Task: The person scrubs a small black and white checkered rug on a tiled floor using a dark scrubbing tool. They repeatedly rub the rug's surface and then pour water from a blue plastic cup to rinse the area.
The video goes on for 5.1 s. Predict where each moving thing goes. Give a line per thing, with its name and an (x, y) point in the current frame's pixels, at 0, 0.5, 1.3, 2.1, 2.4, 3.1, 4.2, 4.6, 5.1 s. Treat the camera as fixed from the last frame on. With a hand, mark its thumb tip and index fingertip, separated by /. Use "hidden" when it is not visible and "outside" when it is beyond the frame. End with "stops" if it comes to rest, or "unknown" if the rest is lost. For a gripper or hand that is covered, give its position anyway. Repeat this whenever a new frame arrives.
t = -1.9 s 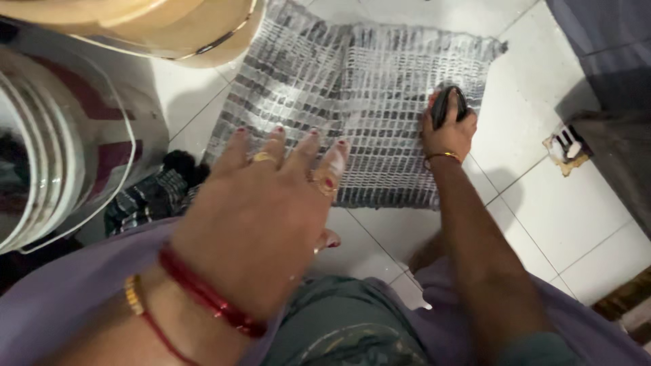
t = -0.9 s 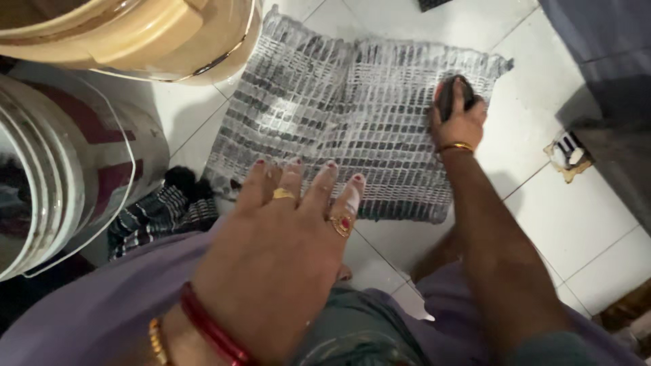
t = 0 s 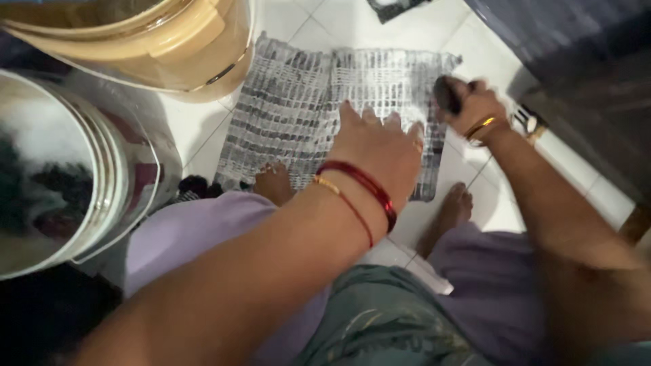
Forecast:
black oval scrub brush: (451, 97) (483, 166) (464, 165) (447, 142) (442, 128) (400, 148) (454, 127) (447, 101) (455, 149)
left hand: (401, 163)/(412, 123) (411, 255)/(420, 167) (348, 184)/(355, 174) (344, 227)/(340, 214) (357, 194)/(354, 189) (354, 203)/(351, 190) (342, 227)/(340, 186) (355, 206)/(356, 195) (351, 215)/(349, 200)
right hand: (436, 120)/(446, 80) (469, 189)/(476, 153) (451, 175)/(456, 146) (435, 159)/(434, 130) (430, 133)/(428, 121) (395, 149)/(384, 152) (439, 138)/(444, 116) (435, 111)/(439, 92) (440, 158)/(450, 134)

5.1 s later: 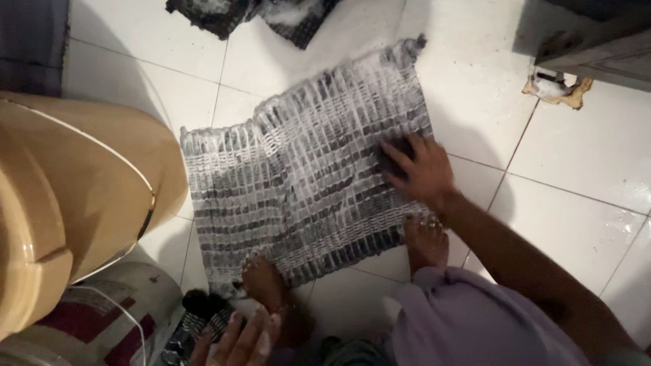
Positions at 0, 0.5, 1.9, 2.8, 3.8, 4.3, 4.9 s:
black oval scrub brush: (399, 158) (421, 202) (368, 80) (359, 187) (418, 167) (457, 165) (457, 165)
left hand: (274, 339)/(264, 324) (248, 346)/(253, 312) outside/(256, 305) outside/(251, 320) outside/(235, 362) outside outside/(254, 357)
right hand: (386, 176)/(383, 143) (410, 219)/(406, 189) (356, 104)/(356, 72) (343, 205)/(336, 193) (403, 203)/(405, 166) (364, 186)/(356, 165) (364, 168)/(364, 159)

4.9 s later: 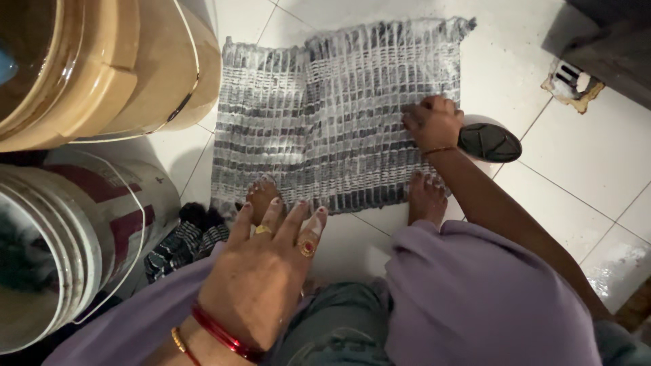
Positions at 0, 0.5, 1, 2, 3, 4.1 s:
black oval scrub brush: (489, 142) (489, 142) (502, 139) (341, 83) (338, 55) (384, 81)
left hand: (311, 280)/(317, 210) (309, 273)/(309, 204) (309, 259)/(317, 196) (306, 261)/(314, 220) (294, 244)/(297, 215) (292, 250)/(297, 216)
right hand: (407, 121)/(409, 112) (417, 101)/(419, 100) (480, 145)/(506, 109) (349, 84)/(343, 73) (330, 66)/(337, 49) (367, 87)/(372, 76)

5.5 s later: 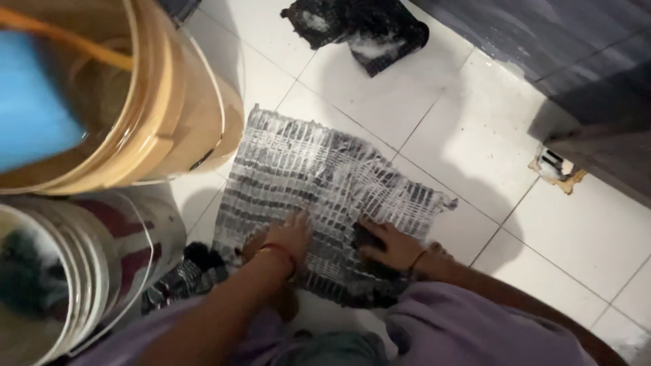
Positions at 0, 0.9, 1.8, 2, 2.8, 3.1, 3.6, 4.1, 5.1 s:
black oval scrub brush: (372, 247) (381, 226) (381, 226) (381, 226) (397, 204) (417, 181) (414, 171) (405, 152) (451, 136)
black and white checkered rug: (323, 205) (323, 195) (323, 195) (323, 195) (323, 195) (337, 200) (354, 193) stops
black dotted cloth: (358, 28) (340, 8) (482, 53) (467, 64) (440, 84) stops
left hand: (304, 257)/(309, 223) (307, 205)/(301, 179) (316, 224)/(295, 178) (318, 227)/(295, 182) (342, 258)/(340, 214) (343, 290)/(353, 240) (349, 289)/(358, 239) (351, 292)/(354, 247) (357, 288)/(358, 238)
right hand: (364, 254)/(363, 223) (397, 69)/(399, 68) (379, 85)/(383, 64) unknown

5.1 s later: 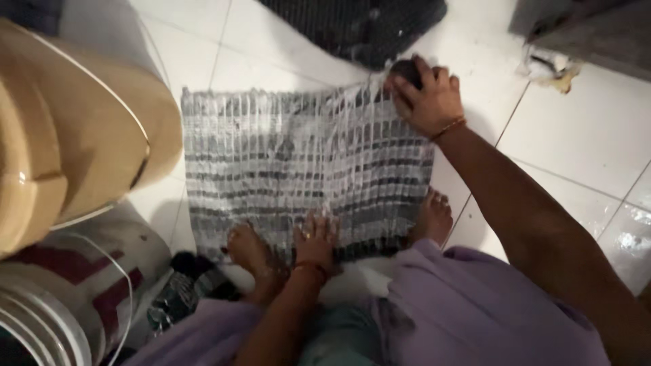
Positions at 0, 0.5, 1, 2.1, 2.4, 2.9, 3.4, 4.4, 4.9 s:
black oval scrub brush: (408, 77) (418, 88) (393, 104) (344, 166) (422, 70) (425, 94) (411, 98) (394, 114) (394, 135)
right hand: (392, 104)/(390, 83) (400, 112)/(400, 87) (383, 126)/(384, 112) (345, 164)/(347, 150) (402, 103)/(400, 79) (409, 126)/(408, 103) (399, 127)/(398, 104) (390, 128)/(383, 118) (384, 158)/(379, 133)

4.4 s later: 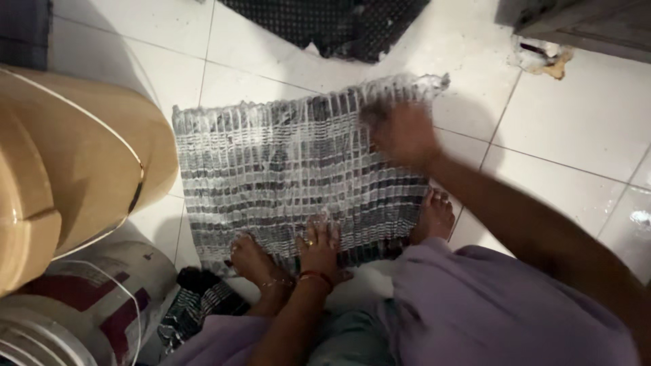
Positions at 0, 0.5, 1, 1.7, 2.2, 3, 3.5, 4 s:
black oval scrub brush: (380, 117) (382, 139) (371, 143) (360, 93) (414, 99) (446, 164) (423, 181) (400, 167)
left hand: (353, 277)/(336, 222) (353, 277)/(335, 222) (353, 277)/(333, 223) (353, 274)/(333, 221) (348, 274)/(332, 220) (369, 224)/(369, 204) (365, 239)/(376, 221) (363, 263)/(370, 231)
right hand: (377, 133)/(369, 122) (374, 164)/(366, 138) (363, 158)/(356, 145) (352, 137)/(340, 117) (399, 134)/(405, 111) (427, 183)/(432, 137) (407, 195)/(413, 172) (388, 182)/(393, 154)

